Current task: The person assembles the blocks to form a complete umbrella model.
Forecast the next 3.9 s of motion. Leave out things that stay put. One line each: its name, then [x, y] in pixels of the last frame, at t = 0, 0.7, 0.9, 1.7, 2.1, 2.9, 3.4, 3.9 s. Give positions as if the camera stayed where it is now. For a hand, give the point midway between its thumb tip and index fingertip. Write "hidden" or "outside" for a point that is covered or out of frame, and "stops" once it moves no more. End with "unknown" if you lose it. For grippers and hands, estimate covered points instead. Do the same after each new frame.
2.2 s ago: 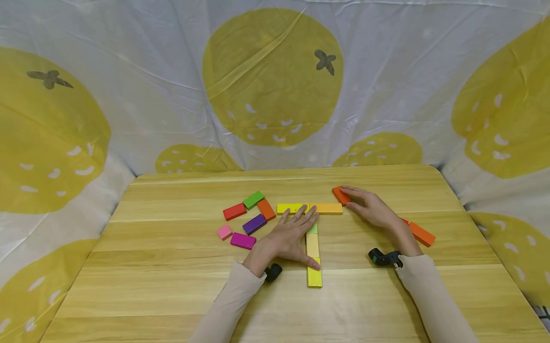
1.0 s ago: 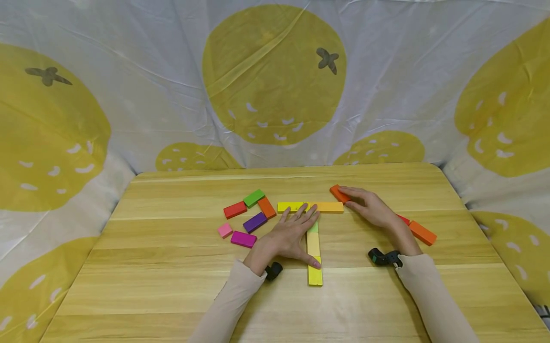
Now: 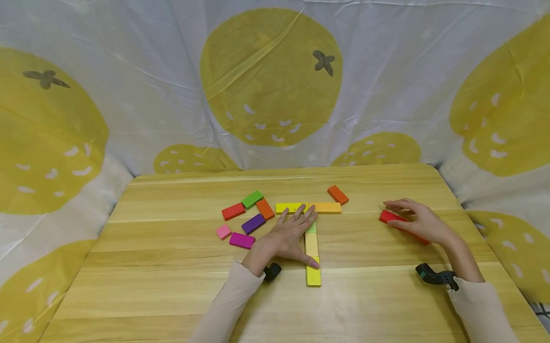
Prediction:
red rectangular block: [392, 218] [386, 214] [386, 214] [379, 211] [376, 210] [344, 186] [322, 179] [318, 181]
right hand: [381, 213] [378, 213] [379, 213] [376, 213] [373, 211] [341, 188] [319, 179] [313, 182]

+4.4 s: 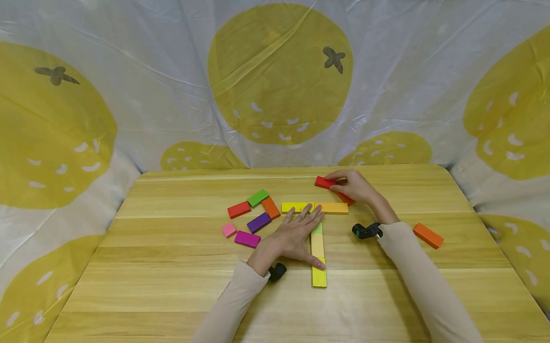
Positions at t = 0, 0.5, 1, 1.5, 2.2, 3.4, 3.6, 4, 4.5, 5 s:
right hand: [323, 183] [325, 183] [326, 183] [327, 183] [328, 184] [341, 194] [341, 194] [340, 194] [338, 184] [326, 179]

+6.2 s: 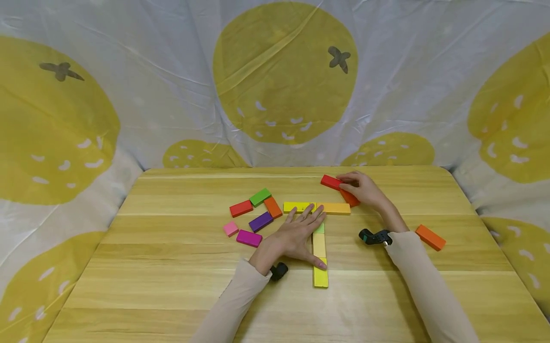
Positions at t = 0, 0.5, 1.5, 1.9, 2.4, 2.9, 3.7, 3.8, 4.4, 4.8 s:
orange rectangular block: [431, 237] [431, 237] [431, 236] [431, 237] [415, 230] [393, 223] [354, 204] [349, 204] [332, 208] [327, 213]
right hand: [334, 181] [367, 197] [424, 232] [426, 237] [409, 231] [387, 222] [348, 205] [343, 204] [327, 209] [320, 214]

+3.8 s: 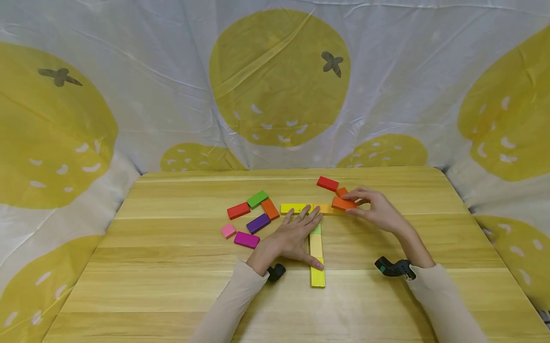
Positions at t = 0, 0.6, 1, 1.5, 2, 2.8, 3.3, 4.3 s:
orange rectangular block: [344, 204] [328, 208] [323, 212] [318, 214] [320, 213] [325, 201] [324, 187] [305, 176]
right hand: [339, 205] [323, 209] [317, 214] [313, 215] [315, 214] [320, 202] [320, 189] [300, 175]

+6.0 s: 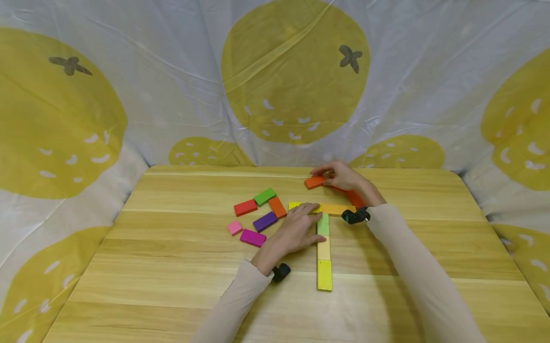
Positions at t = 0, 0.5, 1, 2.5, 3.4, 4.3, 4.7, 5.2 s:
left hand: [319, 227] [319, 227] [319, 227] [283, 196] [259, 197] [283, 187] [302, 178] [308, 181]
right hand: [312, 178] [325, 176] [346, 189] [352, 203] stops

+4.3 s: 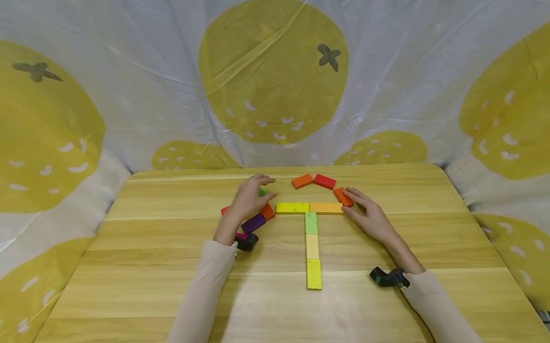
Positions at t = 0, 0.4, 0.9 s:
left hand: [270, 188] [289, 178] [295, 180]

